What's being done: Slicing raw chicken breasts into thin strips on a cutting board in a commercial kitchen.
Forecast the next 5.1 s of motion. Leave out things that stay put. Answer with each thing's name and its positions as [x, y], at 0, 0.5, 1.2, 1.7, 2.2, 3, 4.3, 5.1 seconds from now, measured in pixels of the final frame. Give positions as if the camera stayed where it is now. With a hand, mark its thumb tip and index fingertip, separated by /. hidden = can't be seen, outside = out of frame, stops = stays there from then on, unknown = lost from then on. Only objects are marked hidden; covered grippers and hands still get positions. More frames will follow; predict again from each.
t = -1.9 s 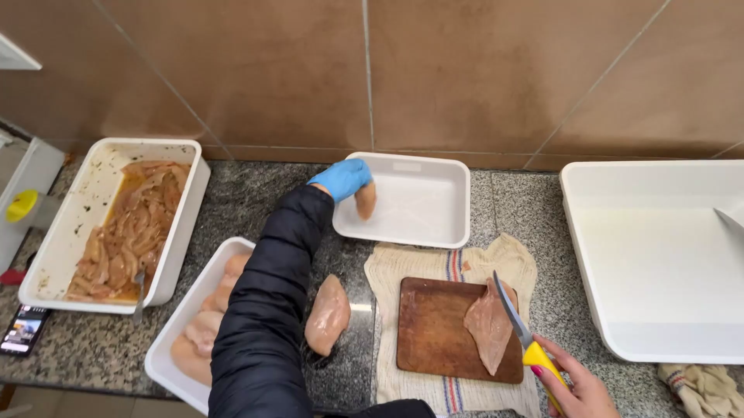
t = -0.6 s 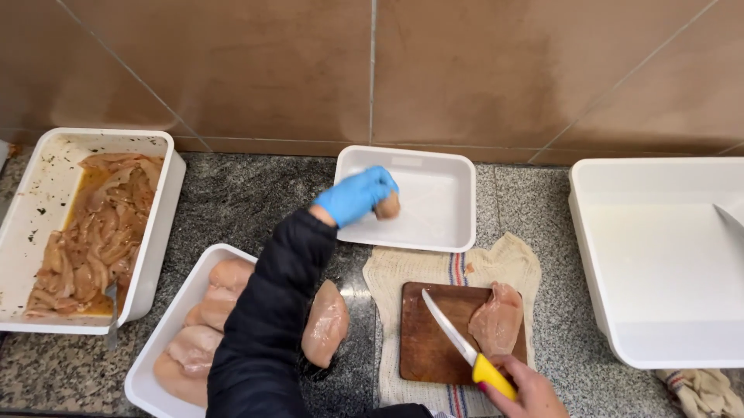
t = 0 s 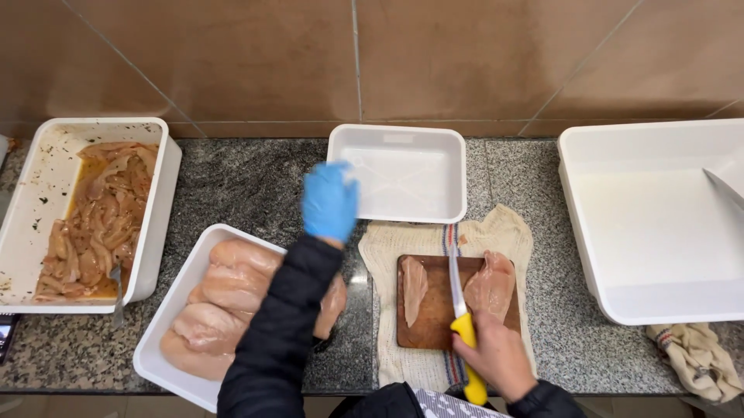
small white plastic tray: [398, 174] [391, 175] [629, 195] outside outside outside outside [436, 184]
crumpled beige rag: [696, 360] [696, 360] [696, 360] [721, 372] outside outside outside [642, 346]
left hand: [355, 185]/[345, 171] [332, 183]/[335, 173] [529, 213]/[577, 166] outside outside outside outside [374, 188]/[357, 169]
right hand: [456, 337]/[477, 327] [460, 328]/[478, 317] [697, 362]/[709, 335] [704, 399]/[706, 363] outside [717, 287]/[712, 288] outside [649, 374]/[624, 346]

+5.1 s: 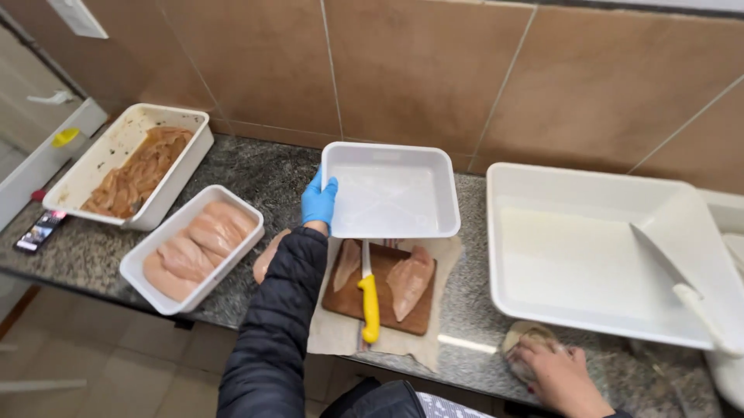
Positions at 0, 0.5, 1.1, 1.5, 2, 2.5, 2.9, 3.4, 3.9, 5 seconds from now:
yellow-handled knife: [367, 282] [367, 282] [373, 284] [455, 295] [461, 277] [469, 279] [487, 286] [483, 321] [456, 327] [434, 312]
small white plastic tray: [389, 192] [404, 194] stops
crumpled beige rag: [527, 348] [550, 368] stops
small narrow chicken slice: [346, 264] [346, 264] [354, 270] [355, 271] [371, 171] [369, 195] stops
raw chicken breast: [409, 280] [409, 280] [409, 280] [409, 280] [409, 280] [409, 280] [416, 283] [393, 285] [397, 294] [397, 294]
left hand: [335, 177]/[327, 163] [357, 175]/[354, 165] [362, 257]/[364, 239] [365, 266]/[363, 259] [375, 173]/[371, 171] [376, 174]/[382, 165] [434, 269]/[419, 253] [398, 281]/[412, 258] [406, 246]/[413, 236] [387, 334]/[413, 280]
right hand: [529, 375]/[511, 345] [404, 327]/[410, 322] [369, 309]/[388, 307] [446, 319]/[461, 310] [453, 307]/[463, 298] [459, 312]/[467, 305] [479, 317]/[493, 306] [471, 354]/[490, 347] [449, 360]/[469, 347] [437, 340]/[447, 322]

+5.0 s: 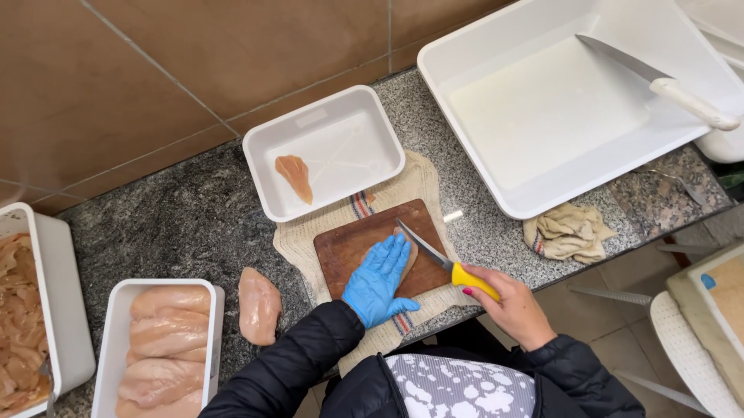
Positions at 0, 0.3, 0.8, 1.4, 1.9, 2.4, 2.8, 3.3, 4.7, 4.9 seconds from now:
yellow-handled knife: [453, 269] [425, 245] [442, 272] [425, 280] [419, 294] [402, 306] [402, 315] [465, 335] [506, 253] [505, 241]
thin ragged chicken slice: hidden hidden hidden hidden hidden hidden hidden hidden [354, 157] [335, 112]
left hand: [417, 311]/[405, 243] [418, 306]/[407, 243] [421, 303]/[410, 237] [424, 294]/[414, 234] [421, 286]/[413, 234] [425, 285]/[417, 234] [425, 284]/[416, 233] [372, 238]/[380, 224] [349, 156]/[344, 143] [339, 112]/[337, 105]
right hand: [470, 289]/[467, 264] [440, 258]/[437, 240] [457, 290]/[454, 271] [441, 296]/[435, 280] [434, 309]/[431, 294] [419, 319]/[422, 307] [421, 331]/[420, 316] [491, 354]/[480, 332] [525, 278]/[519, 250] [523, 265]/[516, 238]

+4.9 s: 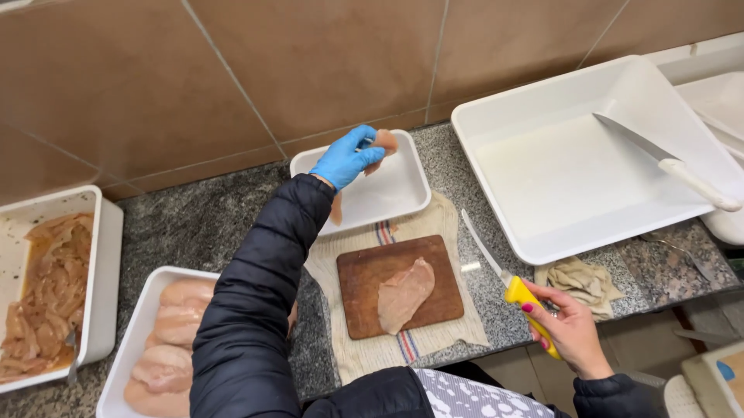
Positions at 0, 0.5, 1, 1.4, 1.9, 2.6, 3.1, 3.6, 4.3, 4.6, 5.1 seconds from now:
yellow-handled knife: [511, 284] [510, 291] [499, 315] [487, 332] [491, 320] [466, 312] [441, 283] [438, 307] [432, 327] [426, 338] [428, 349]
thin ragged chicken slice: [379, 151] [384, 191] stops
left hand: [381, 152]/[380, 147] [369, 168]/[370, 156] [396, 306]/[392, 304] [391, 276]/[390, 273] [416, 296]/[426, 282] [432, 324]/[424, 271] [437, 324]/[425, 267] [437, 321]/[429, 266] [436, 312]/[433, 267] [436, 311]/[434, 267] [438, 306]/[431, 261]
right hand: [526, 307]/[522, 283] [527, 313]/[522, 291] [516, 345]/[515, 319] [502, 364]/[500, 335] [502, 352]/[504, 324] [481, 338]/[478, 312] [455, 303]/[453, 284] [452, 327]/[450, 306] [442, 346]/[440, 326] [437, 360]/[434, 342] [441, 368]/[438, 352]

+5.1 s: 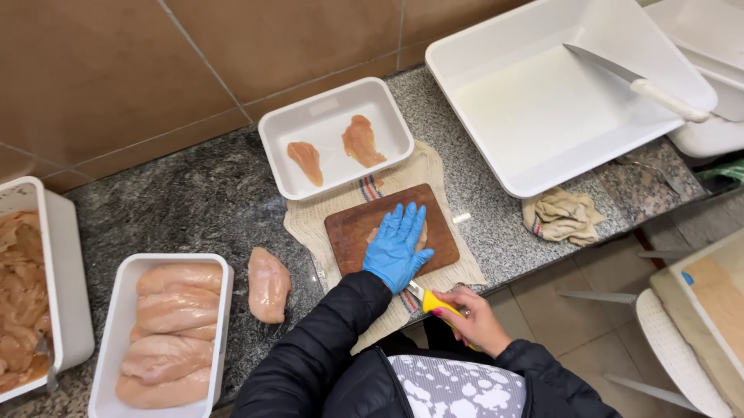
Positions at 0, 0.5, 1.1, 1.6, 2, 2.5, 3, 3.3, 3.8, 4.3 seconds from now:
yellow-handled knife: [424, 296] [428, 311] [511, 279] [497, 267] [484, 247] [422, 269] [456, 261] [474, 234] [488, 240] [499, 255]
thin broad chicken slice: hidden hidden hidden [375, 243] [350, 246] [352, 242] [307, 197] [303, 135] [312, 156] [307, 164]
left hand: [431, 253]/[420, 209] [409, 239]/[416, 213] [424, 230]/[405, 223] [372, 237]/[370, 236] [343, 236]/[341, 231] [350, 226]/[346, 225] [308, 171]/[303, 171] [296, 128]/[292, 120] [282, 121]/[285, 116] [420, 214]/[420, 204]
right hand: [440, 311]/[434, 297] [447, 324]/[439, 310] [530, 298]/[519, 282] [517, 284]/[507, 267] [505, 261]/[492, 243] [443, 286]/[432, 267] [479, 276]/[464, 259] [494, 252]/[484, 230] [505, 255]/[498, 238] [518, 271]/[511, 255]

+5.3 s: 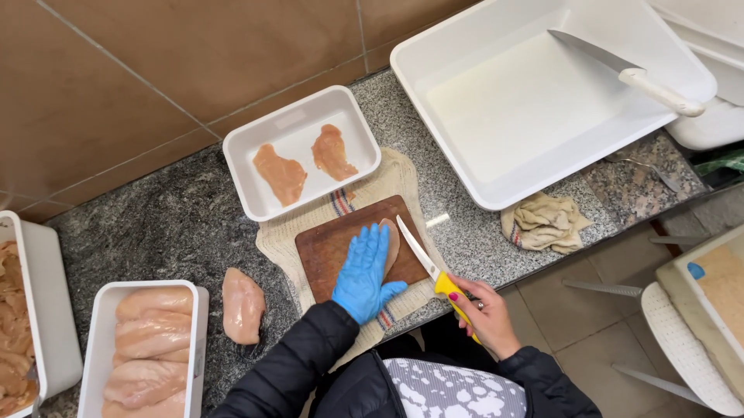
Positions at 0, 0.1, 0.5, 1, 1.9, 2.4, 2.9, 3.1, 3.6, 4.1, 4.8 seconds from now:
yellow-handled knife: [439, 279] [437, 276] [441, 272] [455, 269] [474, 271] [459, 290] [407, 306] [399, 310] [393, 294] [392, 292] [404, 312]
raw chicken breast: [382, 250] [382, 250] [382, 250] [373, 265] [383, 229] [389, 250] stops
left hand: [406, 285]/[382, 231] [411, 291]/[389, 233] [379, 238]/[361, 203] [384, 260]/[390, 239] [376, 254]/[361, 237] [375, 268]/[376, 240] [407, 293]/[367, 242] [408, 289]/[368, 242] [409, 287]/[368, 242] [409, 285]/[369, 240] [381, 250]/[364, 210]
right hand: [454, 298]/[451, 277] [451, 294]/[446, 274] [454, 292]/[450, 271] [469, 290]/[466, 268] [491, 289]/[485, 268] [479, 311]/[469, 287] [420, 337]/[419, 308] [408, 345]/[410, 315] [397, 327]/[402, 299] [398, 327]/[402, 298] [414, 337]/[413, 313]

